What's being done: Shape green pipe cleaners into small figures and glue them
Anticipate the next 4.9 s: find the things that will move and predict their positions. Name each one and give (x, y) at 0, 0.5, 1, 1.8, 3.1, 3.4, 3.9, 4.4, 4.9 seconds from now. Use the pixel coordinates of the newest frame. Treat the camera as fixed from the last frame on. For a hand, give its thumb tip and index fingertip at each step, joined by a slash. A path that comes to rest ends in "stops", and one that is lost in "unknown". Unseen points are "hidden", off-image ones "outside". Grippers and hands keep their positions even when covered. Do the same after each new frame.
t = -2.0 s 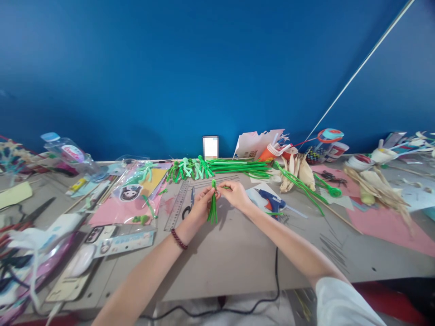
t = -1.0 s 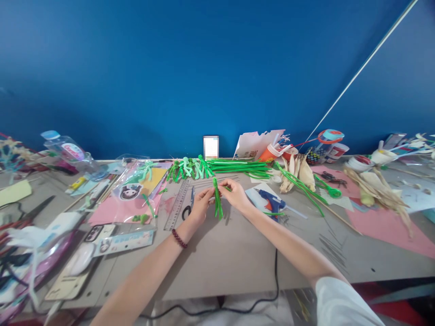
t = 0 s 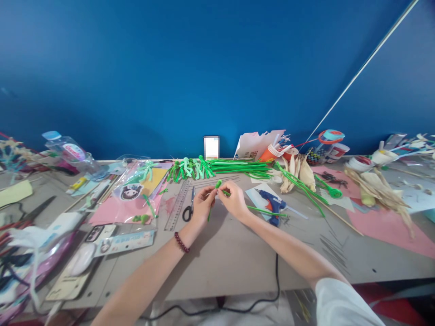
left hand: (217, 190)/(215, 189) (216, 190)/(215, 190) (216, 192)/(215, 193) (216, 189)/(215, 188) (216, 190)/(213, 190) (217, 190)/(214, 191) (217, 191)/(216, 192) (221, 196)/(218, 197) (224, 200)/(225, 198)

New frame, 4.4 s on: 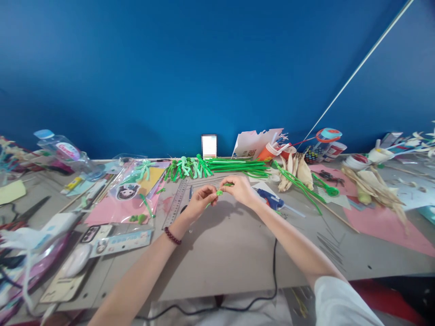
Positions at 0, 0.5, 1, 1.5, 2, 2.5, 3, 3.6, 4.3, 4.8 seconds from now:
left hand: (219, 195)/(216, 196) (222, 199)/(223, 197) (218, 198)/(222, 195) (215, 196)/(218, 194) (215, 190)/(213, 190) (215, 189)/(215, 191) (215, 190)/(214, 193) (212, 187)/(211, 190) (215, 190)/(214, 192) (212, 186)/(211, 194)

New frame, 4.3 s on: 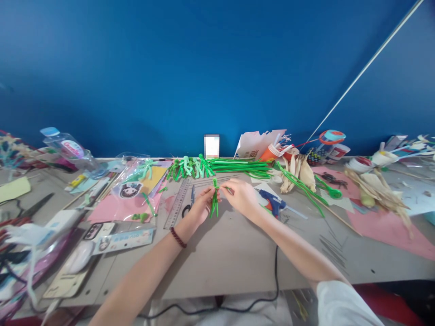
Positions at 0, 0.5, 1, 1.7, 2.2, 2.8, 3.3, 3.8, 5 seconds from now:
right hand: (224, 188)/(220, 190) (222, 188)/(222, 193) (222, 190)/(223, 194) (223, 189)/(224, 194) (224, 186)/(225, 191) (217, 195)/(215, 193) (218, 194)/(213, 192) (219, 189)/(218, 186) (218, 185)/(221, 181)

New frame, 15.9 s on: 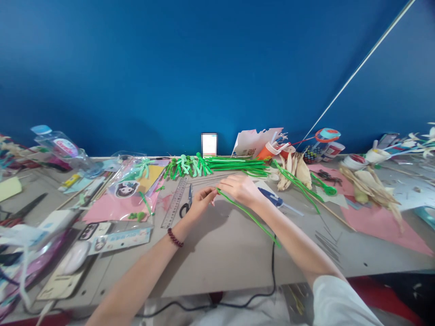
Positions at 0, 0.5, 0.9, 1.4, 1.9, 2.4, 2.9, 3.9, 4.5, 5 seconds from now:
green pipe cleaner figure: (219, 191) (219, 191) (214, 184) (210, 187) stops
left hand: (219, 191)/(218, 198) (219, 192)/(218, 198) (214, 188)/(215, 191) (210, 193)/(214, 192) (210, 191)/(212, 190) (209, 195)/(210, 196) (209, 195)/(210, 198) (210, 193)/(211, 193) stops
right hand: (221, 189)/(217, 190) (221, 189)/(219, 191) (220, 184)/(217, 184) (214, 192)/(213, 191) (213, 188)/(215, 190) (212, 191)/(215, 192) (212, 192)/(213, 194) (215, 188)/(214, 190) stops

